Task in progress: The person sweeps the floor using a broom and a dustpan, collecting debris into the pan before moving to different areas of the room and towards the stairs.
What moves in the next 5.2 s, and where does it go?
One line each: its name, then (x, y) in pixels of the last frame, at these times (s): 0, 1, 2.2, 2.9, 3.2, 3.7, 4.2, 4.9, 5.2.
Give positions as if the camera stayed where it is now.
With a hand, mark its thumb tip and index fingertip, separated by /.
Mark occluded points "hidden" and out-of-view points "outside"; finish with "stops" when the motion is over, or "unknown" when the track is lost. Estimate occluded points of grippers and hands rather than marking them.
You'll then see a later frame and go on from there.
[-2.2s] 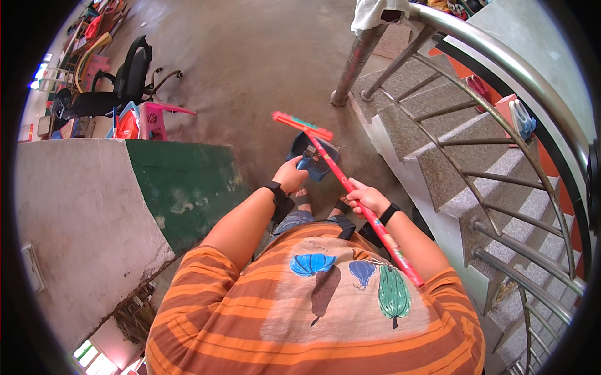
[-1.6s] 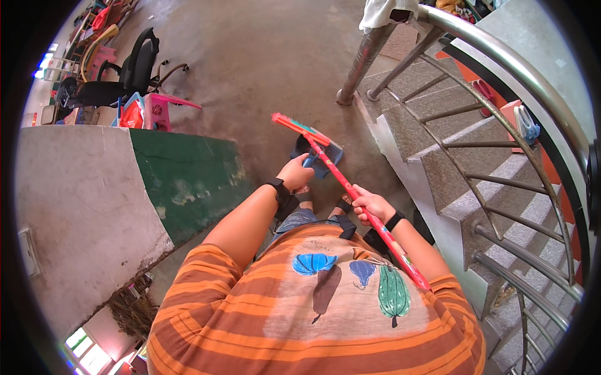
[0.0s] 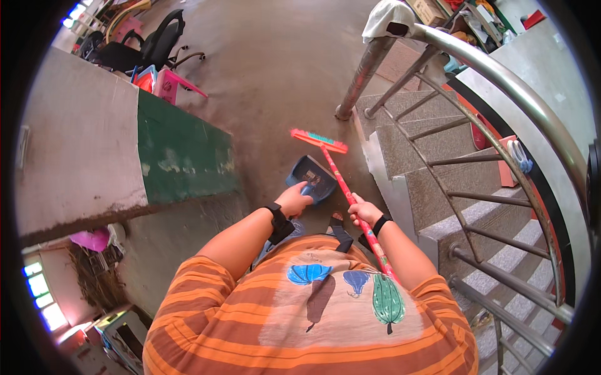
red broom: (340, 180) (351, 211) (353, 225) (352, 244) (357, 238) (365, 255) (361, 254) (364, 257) (376, 234)
blue dustpan: (312, 180) (322, 207) (335, 216) (318, 229) (325, 235) (334, 237) (340, 240) stops
left hand: (311, 201)/(309, 183) (317, 223)/(313, 207) (332, 232)/(326, 214) (327, 244)/(320, 225) (329, 254)/(326, 235) (339, 255)/(334, 234) (338, 256)/(334, 236) (331, 252)/(333, 237) (340, 263)/(338, 241)
right hand: (348, 210)/(351, 192) (378, 229)/(369, 214) (368, 242)/(359, 230) (365, 265)/(360, 252) (372, 265)/(372, 246) (384, 281)/(378, 265) (375, 276)/(370, 261) (382, 287)/(378, 270) (378, 261)/(383, 242)

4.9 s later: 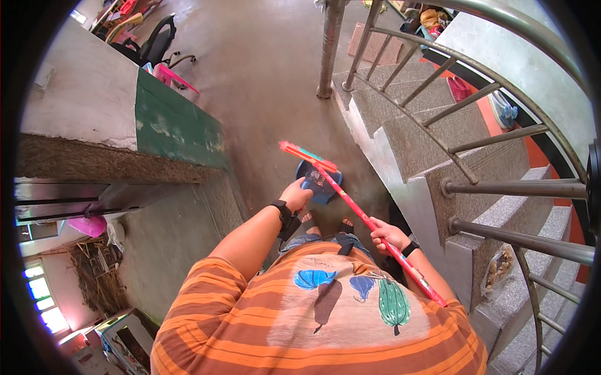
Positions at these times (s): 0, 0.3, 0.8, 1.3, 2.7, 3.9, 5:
red broom: (347, 200) (360, 182) (363, 191) (370, 196) (367, 209) (372, 222) (353, 222)
blue dustpan: (318, 182) (322, 183) (321, 186) (331, 188) (336, 195) (341, 220) (321, 229)
left hand: (310, 194)/(313, 181) (320, 205)/(318, 186) (317, 207)/(315, 189) (327, 214)/(328, 194) (335, 218)/(336, 198) (336, 239)/(331, 221) (317, 249)/(317, 229)
right hand: (372, 233)/(366, 217) (365, 210)/(370, 193) (373, 220)/(373, 206) (380, 234)/(383, 217) (378, 239)/(377, 224) (387, 246)/(381, 231) (373, 246)/(368, 226)

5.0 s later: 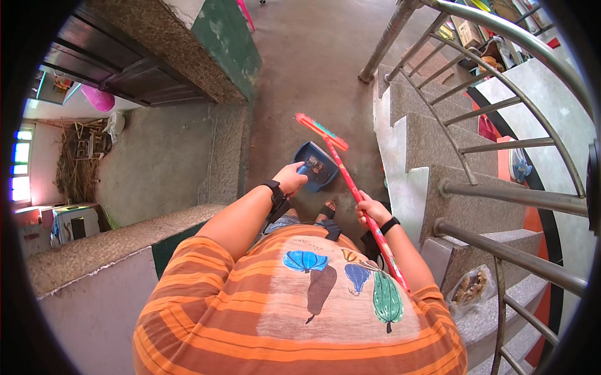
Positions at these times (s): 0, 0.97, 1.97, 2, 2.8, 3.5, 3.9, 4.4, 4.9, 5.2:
red broom: (347, 177) (320, 169) (322, 174) (321, 172) (297, 138) (300, 103) (302, 112) (287, 79) (290, 83) (284, 60)
blue dustpan: (316, 166) (307, 162) (301, 170) (297, 171) (237, 163) (251, 119) (256, 109) (249, 104) (247, 101) (249, 93)
left hand: (304, 182)/(311, 166) (300, 176)/(305, 162) (296, 172)/(300, 164) (294, 173)/(298, 165) (234, 177)/(230, 164) (253, 130)/(247, 124) (259, 120)/(258, 114) (249, 121)/(247, 115) (249, 105)/(245, 104) (254, 105)/(252, 101)
right hand: (357, 207)/(358, 190) (337, 185)/(336, 180) (358, 210)/(351, 194) (359, 208)/(352, 191) (305, 158)/(304, 147) (315, 121)/(314, 110) (330, 124)/(326, 117) (293, 97)/(292, 87) (321, 98)/(314, 89) (300, 79)/(297, 70)

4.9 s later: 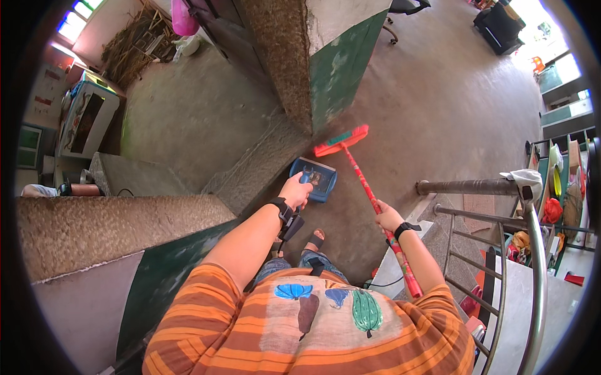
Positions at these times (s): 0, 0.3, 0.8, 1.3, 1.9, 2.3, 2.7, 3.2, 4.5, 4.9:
red broom: (362, 180) (375, 149) (361, 189) (348, 188) (340, 197) (333, 219) (299, 237) (300, 228) (297, 250) (279, 272)
blue dustpan: (314, 179) (321, 174) (319, 174) (302, 198) (290, 207) (279, 217) (254, 243) (239, 250) (246, 266) (232, 275)
left hand: (312, 190)/(310, 176) (317, 193)/(318, 182) (312, 194)/(312, 182) (288, 217)/(290, 207) (278, 228)/(280, 214) (267, 238)/(271, 228) (242, 259)/(247, 249) (235, 263)/(237, 249) (229, 285)/(230, 268) (219, 289)/(221, 276)
right hand: (376, 221)/(376, 202) (374, 181)/(378, 166) (376, 229)/(373, 209) (354, 227)/(356, 207) (353, 241)/(353, 219) (352, 265)/(353, 242) (316, 277)/(317, 255) (299, 261)/(304, 242) (308, 287)/(310, 267) (293, 310)/(295, 290)

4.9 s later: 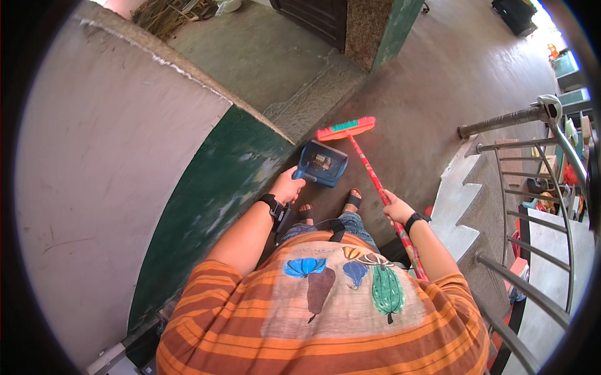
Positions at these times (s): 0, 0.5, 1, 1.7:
red broom: (368, 167) (333, 193) (337, 197) (325, 206)
blue dustpan: (322, 163) (296, 180) (301, 184) (292, 206)
left hand: (304, 182)/(304, 170) (288, 196)/(284, 178) (288, 201)/(283, 183) (274, 223)/(271, 207)
right hand: (384, 211)/(383, 190) (346, 229)/(344, 210) (342, 227)/(344, 210) (323, 231)/(323, 221)

